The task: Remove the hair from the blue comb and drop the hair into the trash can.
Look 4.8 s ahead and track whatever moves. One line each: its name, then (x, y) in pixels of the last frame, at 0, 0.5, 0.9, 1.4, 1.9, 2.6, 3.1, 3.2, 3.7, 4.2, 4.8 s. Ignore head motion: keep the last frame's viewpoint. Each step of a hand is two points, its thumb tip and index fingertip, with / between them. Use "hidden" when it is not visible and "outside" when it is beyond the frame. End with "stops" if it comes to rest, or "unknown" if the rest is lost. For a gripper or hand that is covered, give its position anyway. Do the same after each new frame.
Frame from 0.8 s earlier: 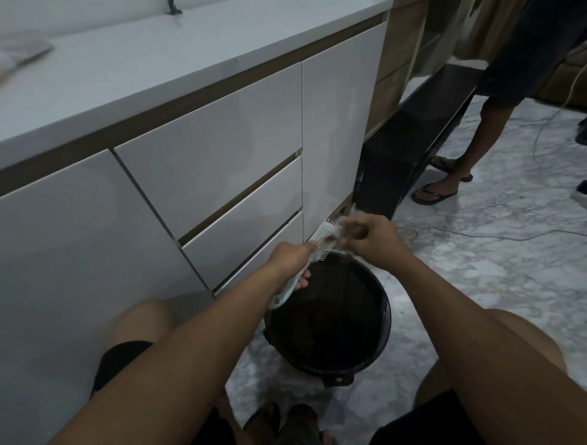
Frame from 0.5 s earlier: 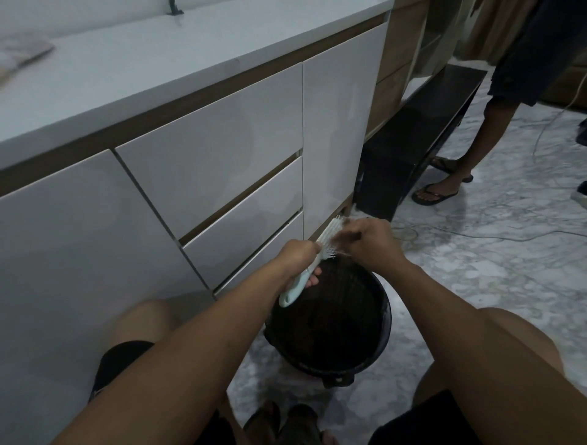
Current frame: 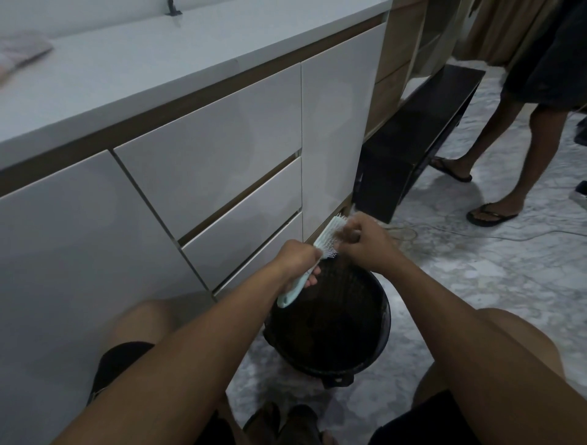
light blue comb: (315, 259) (302, 254) (305, 251) (317, 253) (320, 255) (294, 260) (309, 268) (309, 269) (317, 275) (322, 274) (322, 272)
clump of brown hair: (343, 238) (337, 244) (337, 232) (347, 228) (350, 231) (380, 245) (345, 272) hidden hidden hidden hidden
left hand: (318, 253)/(317, 257) (307, 249)/(302, 252) (310, 249)/(308, 254) (318, 257)/(322, 253) (317, 263)/(325, 255) (295, 264)/(293, 263) (310, 270)/(313, 269) (309, 271)/(313, 270) (319, 273)/(320, 269) (322, 274)/(324, 271) (326, 271)/(328, 270)
right hand: (334, 247)/(342, 234) (338, 258)/(343, 252) (343, 247)/(339, 234) (346, 233)/(345, 227) (354, 237)/(345, 229) (383, 249)/(376, 238) (350, 283)/(348, 269) (351, 287)/(345, 270) (338, 265)/(347, 262) (345, 257)/(349, 256) (333, 253)/(333, 250)

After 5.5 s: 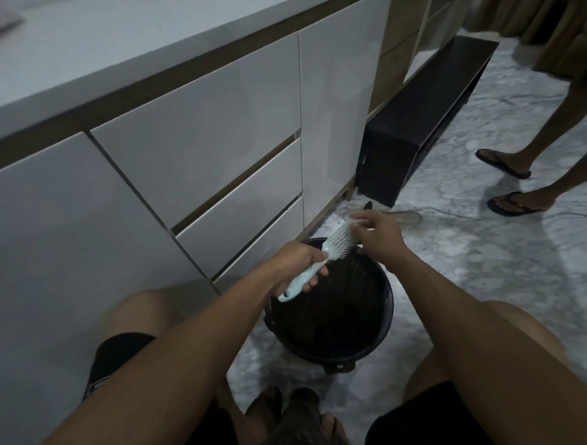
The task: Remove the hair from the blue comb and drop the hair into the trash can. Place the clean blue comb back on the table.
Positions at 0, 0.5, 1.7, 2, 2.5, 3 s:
light blue comb: (320, 260) (318, 250) outside outside (61, 4) (53, 12)
left hand: (322, 257)/(325, 269) (323, 259)/(320, 252) (167, 31)/(152, 40) (86, 24)/(85, 21) (53, 30)/(37, 40) (49, 16)/(12, 35)
right hand: (351, 224)/(348, 217) (348, 215)/(354, 214) outside outside outside outside

